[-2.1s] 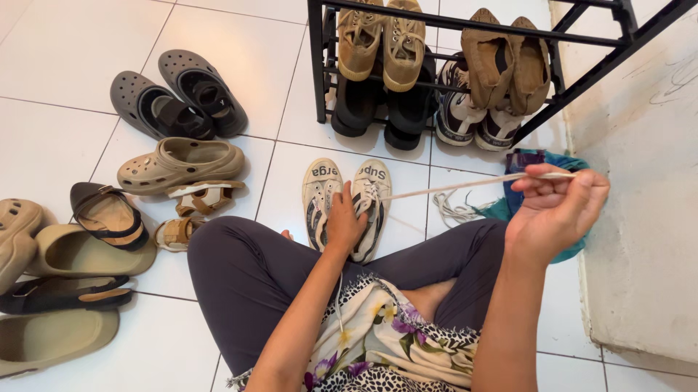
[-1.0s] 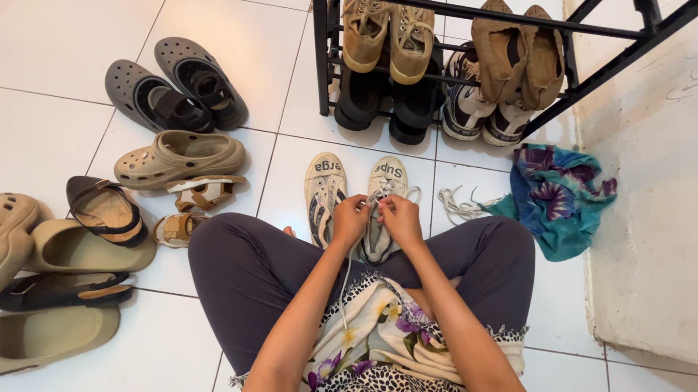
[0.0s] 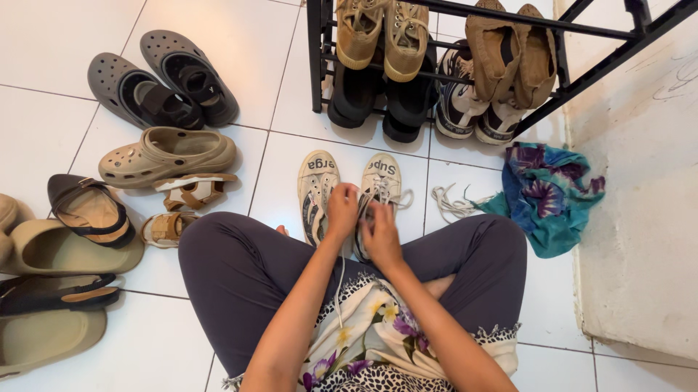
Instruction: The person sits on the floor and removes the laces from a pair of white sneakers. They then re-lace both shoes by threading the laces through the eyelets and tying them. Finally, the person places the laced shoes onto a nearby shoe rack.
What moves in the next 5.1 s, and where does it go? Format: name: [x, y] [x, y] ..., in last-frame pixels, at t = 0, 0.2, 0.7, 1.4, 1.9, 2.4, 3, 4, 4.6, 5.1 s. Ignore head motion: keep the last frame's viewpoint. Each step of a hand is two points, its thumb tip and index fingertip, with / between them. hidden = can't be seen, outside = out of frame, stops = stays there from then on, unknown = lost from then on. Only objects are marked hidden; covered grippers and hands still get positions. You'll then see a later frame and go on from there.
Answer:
white Superga sneaker with dark stripes: [377, 203] [382, 209] [384, 221] [388, 215] [391, 222] [393, 229] [389, 226] [385, 193] stops
white shoelace: [363, 200] [362, 198] [346, 214] [360, 222] [361, 223] [351, 216] [364, 227] [378, 189] stops
left hand: [352, 189]/[353, 190] [327, 174]/[334, 175] [295, 161]/[305, 166] [355, 225]/[353, 223] [357, 238]/[351, 236] [342, 214]/[341, 228] [358, 197]/[359, 209] [388, 201]/[382, 200] [384, 195]/[382, 196] [382, 198]/[378, 184]
right hand: [362, 223]/[368, 207] [353, 240]/[358, 231] [358, 244]/[360, 240] [373, 228]/[379, 228] [375, 228]/[380, 210] [372, 232]/[368, 227] [382, 219]/[387, 215] [390, 201]/[388, 195] [391, 201]/[390, 194] [389, 197]/[385, 198]

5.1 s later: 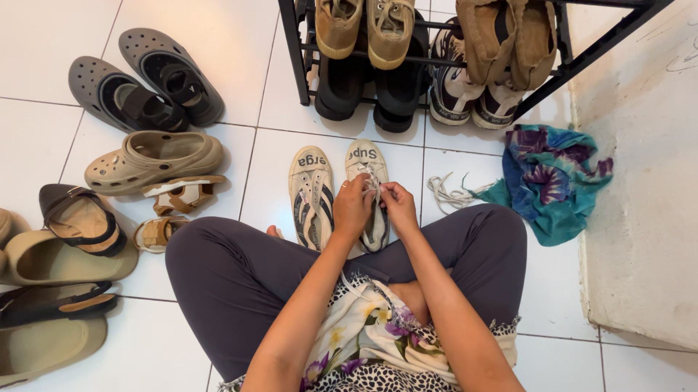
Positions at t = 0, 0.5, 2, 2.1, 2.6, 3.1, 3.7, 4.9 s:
white shoelace: [372, 186] [388, 186] [366, 210] [365, 209] [403, 223] [386, 214] [385, 208] [365, 188]
left hand: [373, 193]/[368, 178] [372, 207]/[348, 175] [348, 223]/[343, 230] [347, 224]/[342, 230] [411, 222]/[404, 207] [397, 192]/[399, 200] [390, 190]/[393, 172] [369, 166]/[374, 151]
right hand: [382, 190]/[378, 191] [466, 169]/[456, 170] [387, 225]/[392, 233] [387, 231]/[392, 238] [416, 227]/[417, 239] [382, 238]/[374, 221] [424, 197]/[426, 192] [385, 236]/[399, 235]

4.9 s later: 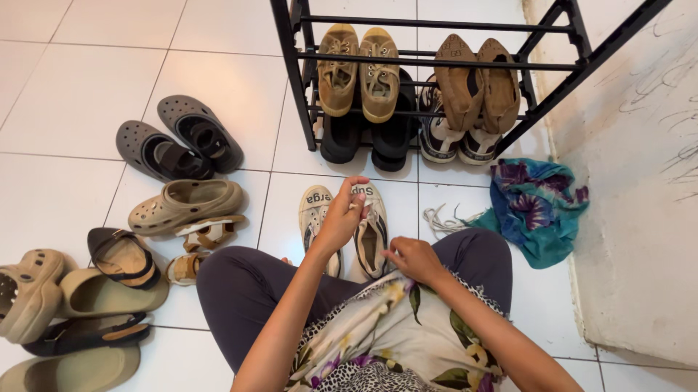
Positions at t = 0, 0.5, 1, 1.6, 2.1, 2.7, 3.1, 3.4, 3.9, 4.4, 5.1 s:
white shoelace: [363, 211] [369, 212] [372, 218] [361, 207] [362, 216] [361, 212] [363, 217] [364, 223] [369, 207] [366, 204] [372, 225]
left hand: [366, 194]/[369, 183] [372, 206]/[375, 186] [374, 203]/[375, 184] [309, 199]/[296, 169] [277, 219]/[266, 213] [354, 225]/[353, 216] [347, 220]/[347, 220] [339, 232]/[339, 234] [358, 201]/[364, 203] [367, 206]/[366, 199] [352, 206]/[352, 214]
right hand: [383, 252]/[395, 252] [375, 217]/[375, 212] [377, 225]/[386, 220] [420, 194]/[414, 187] [451, 202]/[448, 196] [373, 221]/[377, 219] [378, 219]/[383, 220] [390, 229]/[393, 234] [389, 190]/[385, 195] [371, 204]/[368, 200] [394, 218]/[391, 221]

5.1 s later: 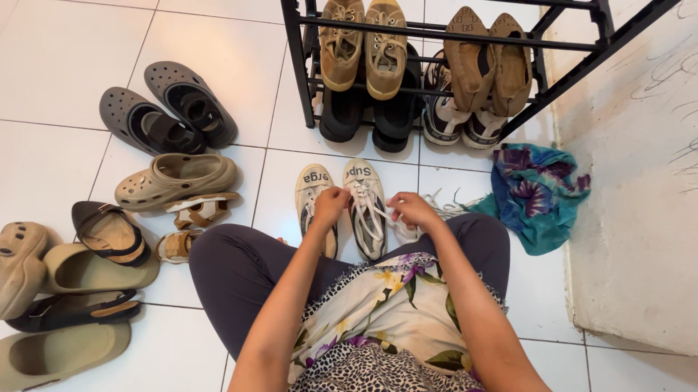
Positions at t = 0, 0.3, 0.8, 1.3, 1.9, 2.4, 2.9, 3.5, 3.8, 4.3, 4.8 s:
white shoelace: [369, 207] [370, 211] [359, 204] [365, 205] [369, 198] [365, 186] [360, 189] [362, 194] [362, 192] [363, 191] [363, 201]
left hand: [349, 187]/[349, 195] [370, 209]/[353, 201] [323, 210]/[321, 217] [343, 199]/[346, 203] [352, 179]/[356, 185] [363, 188]/[366, 183] [364, 190]/[361, 188] [365, 192]/[357, 193] [364, 184]/[357, 192] [352, 173]/[346, 179] [360, 166]/[358, 175]
right hand: [392, 200]/[389, 204] [381, 214]/[383, 212] [376, 219]/[381, 216] [385, 219]/[388, 218] [396, 185]/[392, 194] [371, 182]/[367, 180] [371, 191]/[366, 187] [364, 208]/[363, 202] [362, 199]/[366, 203] [373, 209]/[381, 206] [361, 224]/[364, 218]

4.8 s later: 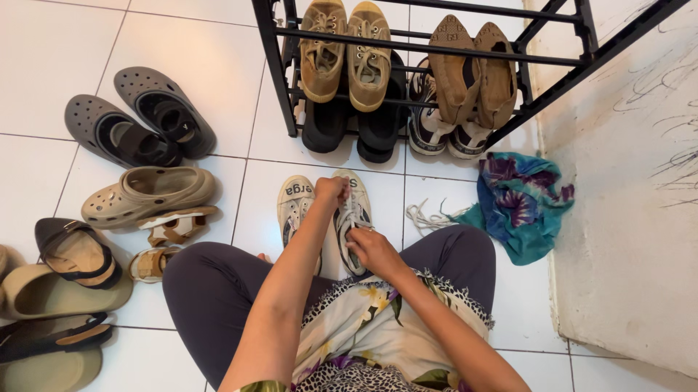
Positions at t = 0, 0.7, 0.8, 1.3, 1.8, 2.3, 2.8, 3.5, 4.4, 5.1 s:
white Superga sneaker with dark stripes: [353, 220] [353, 220] [353, 220] [357, 229] [441, 197] [521, 130] [515, 88] [515, 83] [507, 66] [507, 66]
white Superga sneaker with dark stripes: [297, 220] [297, 220] [297, 220] [297, 220] [297, 220] [297, 220] [297, 220] [297, 220] [323, 225] [328, 224]
white shoelace: [351, 213] [513, 42] stops
left hand: [349, 177]/[346, 186] [339, 173]/[335, 167] [354, 200]/[348, 189] [361, 240]/[329, 218] [445, 233]/[428, 212] [476, 155]/[482, 118] [460, 152]/[467, 117] [451, 165]/[457, 127] [329, 254]/[298, 217] [322, 237]/[305, 217]
right hand: [348, 244]/[352, 237] [366, 249]/[365, 244] [367, 249]/[373, 237] [367, 249]/[376, 246] [466, 242]/[468, 220] [544, 163]/[535, 151] [539, 103]/[526, 104] [533, 89]/[524, 99] [339, 251]/[348, 244] [415, 207]/[421, 210]

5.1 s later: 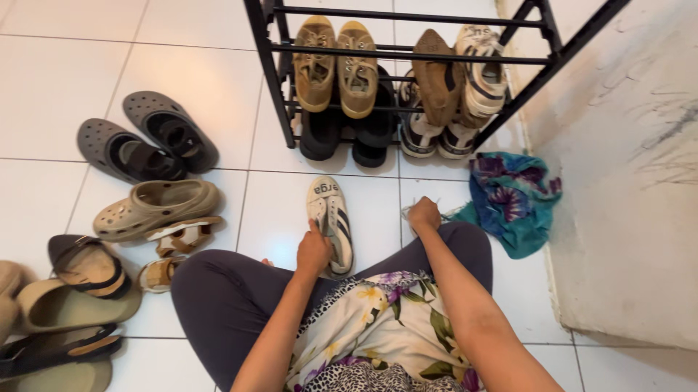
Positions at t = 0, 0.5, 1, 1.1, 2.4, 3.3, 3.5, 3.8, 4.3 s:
white Superga sneaker with dark stripes: [330, 224] [333, 224] [341, 237] [343, 236] [339, 233] [337, 236] [337, 235] [332, 239] [338, 233]
white shoelace: [412, 213] [414, 216] [414, 218] [416, 216] [403, 219] [359, 215] [354, 215] [364, 220] [359, 219]
left hand: [325, 237]/[308, 220] [339, 234]/[327, 204] [347, 221]/[336, 215] [349, 219]/[340, 215] [345, 217]/[347, 217] [191, 177]/[194, 176] [261, 180]/[263, 179] [347, 188]/[346, 174] [336, 248]/[334, 214]
right hand: [412, 205]/[418, 207] [383, 214]/[380, 212] [368, 221]/[368, 223] [364, 220]/[367, 221] [350, 234]/[356, 240] [348, 237]/[353, 243] [346, 218]/[356, 208] [383, 178]/[375, 191] [359, 186]/[352, 189]

